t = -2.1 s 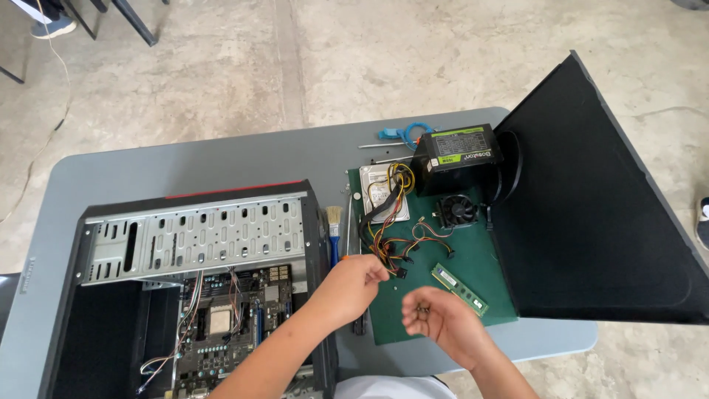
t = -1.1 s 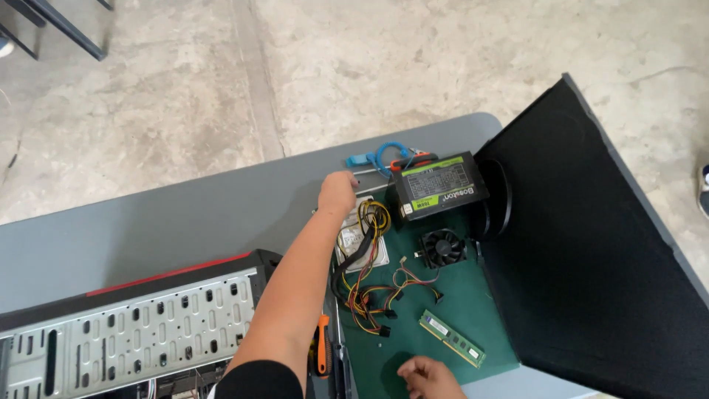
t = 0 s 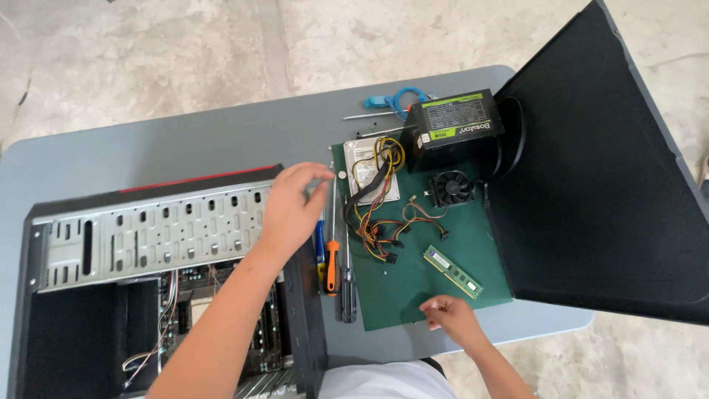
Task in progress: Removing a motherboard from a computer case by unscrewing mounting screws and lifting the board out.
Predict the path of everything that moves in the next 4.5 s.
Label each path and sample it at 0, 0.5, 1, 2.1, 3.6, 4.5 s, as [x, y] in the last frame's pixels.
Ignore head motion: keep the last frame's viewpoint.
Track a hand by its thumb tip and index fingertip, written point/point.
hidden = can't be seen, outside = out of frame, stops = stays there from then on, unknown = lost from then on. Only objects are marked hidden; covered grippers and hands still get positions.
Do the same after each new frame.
left hand: [320, 184]/[331, 179] [100, 318]/[101, 306] [102, 342]/[105, 334] [11, 307]/[32, 324] [13, 322]/[40, 335] [21, 332]/[45, 337]
right hand: [431, 311]/[422, 311] [421, 322]/[413, 321] [428, 319]/[426, 318] [461, 284]/[447, 281] [417, 249]/[408, 256] [402, 172]/[402, 184]

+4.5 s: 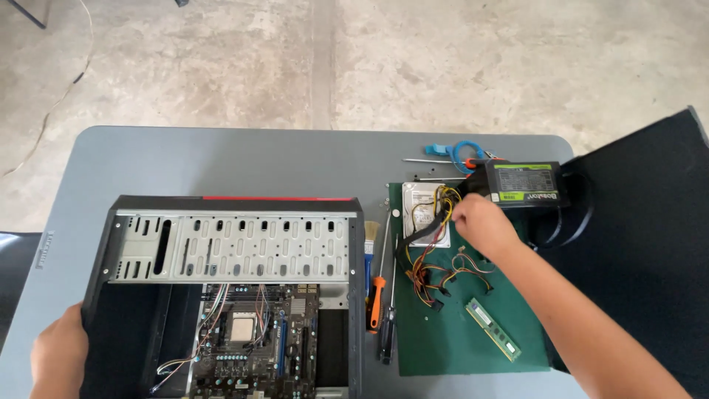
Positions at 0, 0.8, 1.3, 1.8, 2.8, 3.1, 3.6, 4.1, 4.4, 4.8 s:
bundle of thin front-panel wires: [215, 314] [215, 314] [215, 314] [215, 314] [215, 314] [215, 314] [212, 303] [246, 304] [297, 305] [294, 276]
left hand: [72, 312]/[88, 320] [80, 323]/[89, 314] [84, 317]/[89, 309] [77, 320]/[85, 311] [75, 295]/[79, 296] [117, 322]/[110, 308] [193, 367]/[197, 347] [255, 348]/[256, 348] [240, 347]/[244, 347] [197, 301]/[192, 297]
right hand: [463, 220]/[461, 231] [400, 174]/[395, 175] [468, 240]/[464, 237] [472, 238]/[465, 231] [458, 256]/[460, 242] [301, 313]/[296, 293] [244, 315]/[262, 283] [255, 278]/[270, 274] [293, 294]/[297, 272] [317, 278]/[319, 269]

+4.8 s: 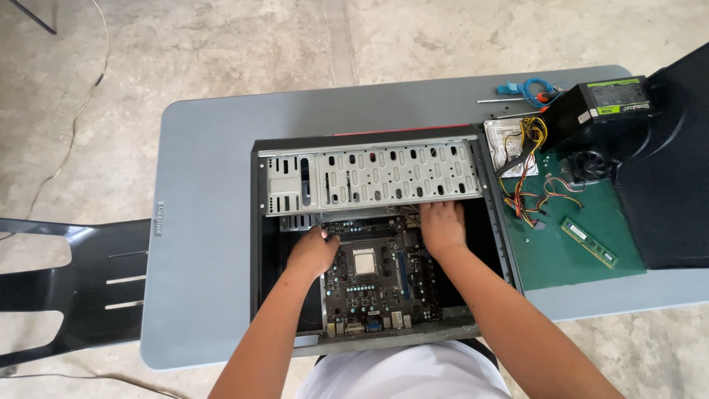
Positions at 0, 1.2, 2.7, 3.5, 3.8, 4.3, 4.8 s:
bundle of thin front-panel wires: [412, 215] [424, 225] stops
left hand: [344, 239]/[328, 241] [343, 267]/[310, 263] [343, 272]/[326, 253] [356, 269]/[319, 253] [353, 270]/[318, 257] [357, 262]/[317, 258] [353, 251]/[322, 260]
right hand: [429, 217]/[428, 209] [412, 257]/[434, 272] [423, 260]/[439, 281] [427, 264]/[441, 289] [423, 265]/[438, 289] [460, 249]/[447, 249] [501, 257]/[508, 250]

